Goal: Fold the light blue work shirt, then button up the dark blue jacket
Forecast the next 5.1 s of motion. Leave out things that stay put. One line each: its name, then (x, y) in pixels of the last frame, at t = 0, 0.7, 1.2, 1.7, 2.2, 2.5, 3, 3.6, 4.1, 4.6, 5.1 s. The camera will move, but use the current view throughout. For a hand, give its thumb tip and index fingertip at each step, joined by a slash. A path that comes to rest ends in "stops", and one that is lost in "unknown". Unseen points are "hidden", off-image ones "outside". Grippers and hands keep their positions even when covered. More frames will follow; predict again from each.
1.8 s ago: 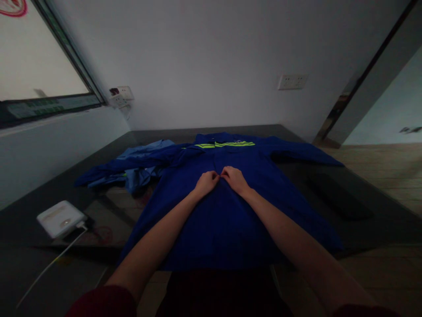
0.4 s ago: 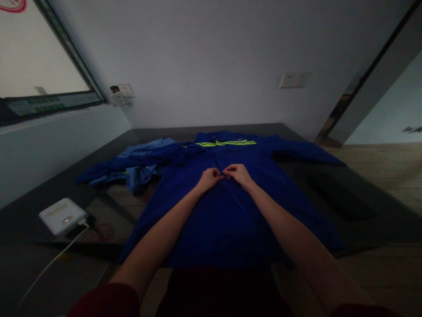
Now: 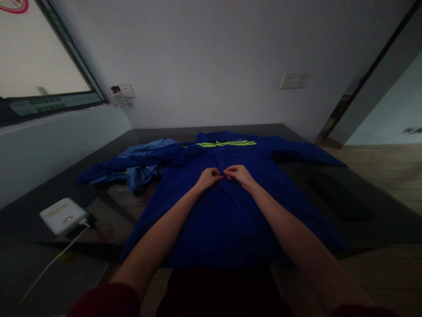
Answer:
left hand: (222, 177)/(219, 177) (220, 174)/(221, 175) (219, 177)/(221, 175) (216, 195)/(219, 195) (220, 206)/(219, 203) (220, 207)/(219, 206) (225, 204)/(225, 205) stops
right hand: (222, 173)/(224, 172) (222, 173)/(223, 171) (223, 175)/(223, 174) (224, 201)/(224, 200) (236, 210)/(231, 200) (236, 204)/(233, 202) (238, 202)/(233, 198) (233, 202)/(232, 201) (233, 201)/(231, 201) (236, 201)/(229, 199) (233, 201)/(226, 202)

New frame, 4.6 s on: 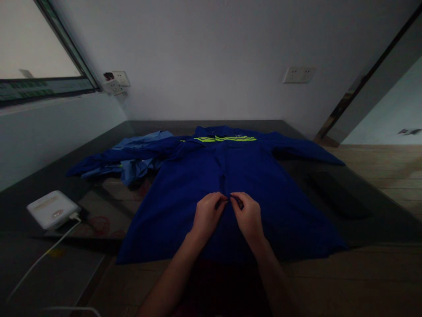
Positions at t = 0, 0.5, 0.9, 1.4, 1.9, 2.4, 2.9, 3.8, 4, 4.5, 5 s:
left hand: (225, 201)/(227, 202) (223, 201)/(226, 202) (222, 201)/(225, 201) (220, 202)/(223, 200) (223, 199)/(222, 195) (222, 199)/(222, 203) (222, 199)/(223, 199) (222, 203)/(224, 197) stops
right hand: (235, 198)/(228, 196) (232, 197)/(225, 198) (232, 198)/(228, 198) (230, 200)/(227, 202) (230, 199)/(229, 203) (230, 199)/(230, 203) (228, 199)/(226, 202) (227, 199)/(231, 201) (228, 198)/(229, 199) (230, 200)/(225, 196) (227, 237)/(223, 232)

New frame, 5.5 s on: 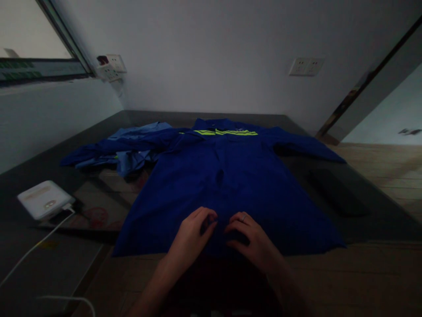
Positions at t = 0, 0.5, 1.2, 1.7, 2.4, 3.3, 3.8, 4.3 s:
left hand: (213, 221)/(217, 219) (225, 238)/(227, 228) (223, 227)/(225, 230) (223, 225)/(224, 228) (222, 224)/(223, 227) (219, 227)/(224, 228) (224, 224)/(221, 217) (223, 220)/(221, 227)
right hand: (229, 239)/(225, 234) (242, 216)/(240, 216) (234, 223)/(230, 224) (234, 218)/(232, 225) (239, 219)/(227, 222) (233, 224)/(230, 227) (232, 223)/(229, 231) (231, 225)/(229, 231)

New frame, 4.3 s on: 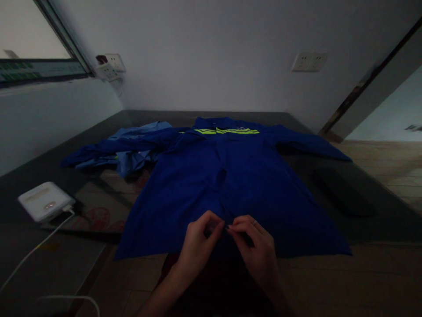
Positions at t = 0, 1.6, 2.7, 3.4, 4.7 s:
left hand: (224, 222)/(222, 230) (222, 228)/(227, 217) (144, 224)/(137, 225) (144, 186)/(140, 177) (166, 237)/(174, 223)
right hand: (233, 228)/(231, 234) (232, 224)/(228, 228) (326, 229)/(336, 229) (324, 190)/(320, 184) (301, 233)/(293, 225)

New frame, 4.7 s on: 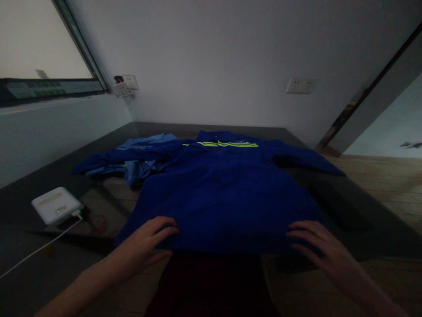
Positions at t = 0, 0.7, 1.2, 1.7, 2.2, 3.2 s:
left hand: (168, 243)/(176, 230) (210, 241)/(222, 237) (222, 253)/(222, 254) (219, 260)/(236, 249) (217, 275)/(235, 268) unknown
right hand: (297, 243)/(290, 235) (244, 245)/(238, 239) (239, 251)/(230, 248) (239, 260)/(232, 254) (244, 209)/(240, 206) (211, 186)/(207, 175)

